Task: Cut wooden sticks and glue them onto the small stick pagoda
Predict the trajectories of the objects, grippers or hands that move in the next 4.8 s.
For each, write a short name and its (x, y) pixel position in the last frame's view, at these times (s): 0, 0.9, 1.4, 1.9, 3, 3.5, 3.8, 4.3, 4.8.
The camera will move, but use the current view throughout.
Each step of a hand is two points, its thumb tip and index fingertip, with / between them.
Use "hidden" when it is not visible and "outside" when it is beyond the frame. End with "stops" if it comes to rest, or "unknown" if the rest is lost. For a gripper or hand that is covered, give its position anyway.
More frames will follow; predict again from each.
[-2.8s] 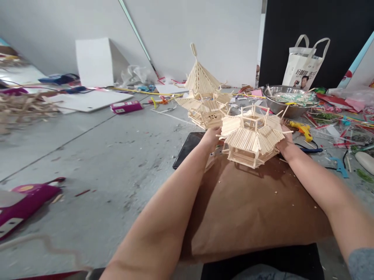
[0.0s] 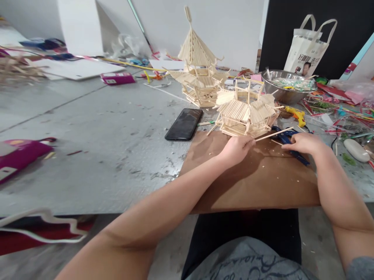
wooden stick: (273, 135) (268, 126) (264, 112) (257, 121) (264, 107) (270, 117) stops
blue cutter pliers: (286, 139) (327, 101) (327, 105) (295, 115) (273, 128) (262, 137) stops
left hand: (253, 142)/(251, 151) (250, 137)/(252, 141) (252, 132)/(254, 137) (254, 133)/(253, 140) (249, 127)/(249, 135) (254, 135)/(253, 143) (251, 137)/(248, 146) (252, 137)/(247, 146) (254, 136)/(248, 145)
right hand: (282, 145)/(294, 147) (313, 116)/(311, 113) (316, 123)/(316, 115) (292, 135)/(288, 129) (273, 142)/(273, 129) (270, 151)/(264, 136) (268, 151)/(264, 138) (268, 151)/(265, 140) (268, 150)/(267, 142)

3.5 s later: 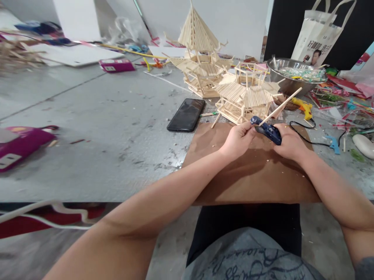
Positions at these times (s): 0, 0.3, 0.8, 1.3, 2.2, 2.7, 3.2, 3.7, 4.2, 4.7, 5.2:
wooden stick: (278, 108) (277, 110) (277, 110) (278, 108) (278, 108) (278, 111) (279, 110) (278, 107) (280, 109) (282, 111) (280, 116)
blue cutter pliers: (268, 130) (267, 131) (267, 131) (267, 131) (268, 131) (267, 134) (267, 133) (266, 132) (267, 132) (270, 131) (284, 127)
left hand: (261, 127)/(258, 136) (257, 130)/(254, 139) (257, 130)/(252, 139) (260, 128)/(253, 138) (264, 130)/(261, 137) (261, 134)/(258, 140) (261, 134)/(258, 139) (263, 128)/(258, 136) (264, 132)/(258, 138) (267, 133)/(260, 141) (263, 133)/(261, 139)
right hand: (275, 145)/(270, 129) (274, 145)/(269, 131) (274, 145)/(271, 133) (273, 144)/(273, 135) (274, 144)/(270, 131) (274, 145)/(271, 134) (273, 145)/(273, 140) (273, 145)/(271, 135) (273, 145)/(273, 139) (275, 143)/(267, 127) (282, 138)/(286, 121)

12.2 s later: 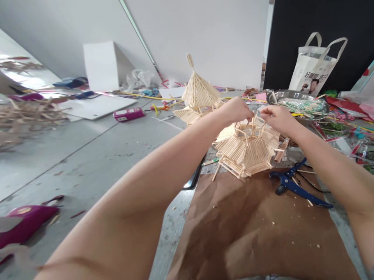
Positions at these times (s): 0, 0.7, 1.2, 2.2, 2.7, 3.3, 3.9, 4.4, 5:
wooden stick: (255, 114) (283, 167) (282, 191) (266, 175) (269, 178) (268, 177) (263, 178) (265, 177) (265, 171)
right hand: (262, 116)/(259, 116) (288, 164)/(286, 162) (289, 189)/(286, 188) (283, 188)/(279, 188) (284, 188)/(280, 187) (305, 170)/(300, 169) (329, 152)/(325, 149) (332, 151)/(325, 143) (315, 158)/(314, 153)

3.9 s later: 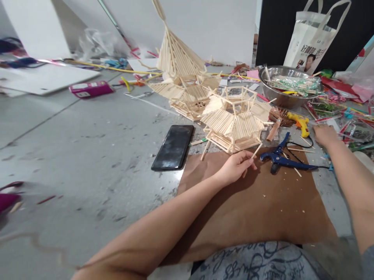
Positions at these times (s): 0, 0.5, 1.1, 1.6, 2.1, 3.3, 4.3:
clear plastic ruler: hidden hidden (282, 160) (260, 174) (260, 177) (258, 170) (261, 163)
left hand: (255, 159)/(255, 160) (257, 161)/(255, 163) (253, 159)/(255, 163) (257, 162)/(256, 168) (260, 162)/(256, 168) (258, 160)/(254, 165) (257, 160)/(254, 165)
right hand: (318, 133)/(314, 131) (321, 132)/(315, 125) (306, 132)/(306, 127) (265, 152)/(266, 149) (267, 153)/(260, 144) (265, 154)/(263, 151) (266, 153)/(265, 155)

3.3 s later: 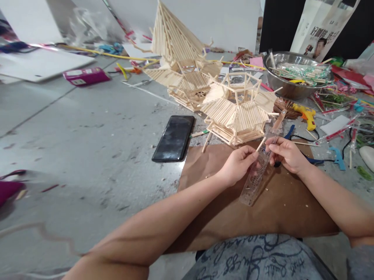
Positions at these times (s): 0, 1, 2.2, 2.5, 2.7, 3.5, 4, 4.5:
wooden stick: (261, 145) (261, 145) (264, 147) (275, 170) (269, 152) (263, 159) (268, 161) (268, 161)
clear plastic ruler: (261, 163) (265, 156) (294, 165) (304, 190) (295, 166) (274, 134) stops
left hand: (261, 153)/(257, 158) (260, 153)/(257, 158) (260, 157)/(260, 159) (264, 170)/(265, 169) (260, 157)/(258, 160) (263, 156)/(258, 152) (265, 160)/(266, 166) (265, 167)/(267, 167)
right hand: (269, 147)/(267, 144) (270, 146)/(268, 148) (278, 141)/(267, 156) (267, 178)/(261, 190) (282, 141)/(256, 163) (266, 148)/(267, 150) (266, 153)/(266, 143) (266, 153)/(266, 142)

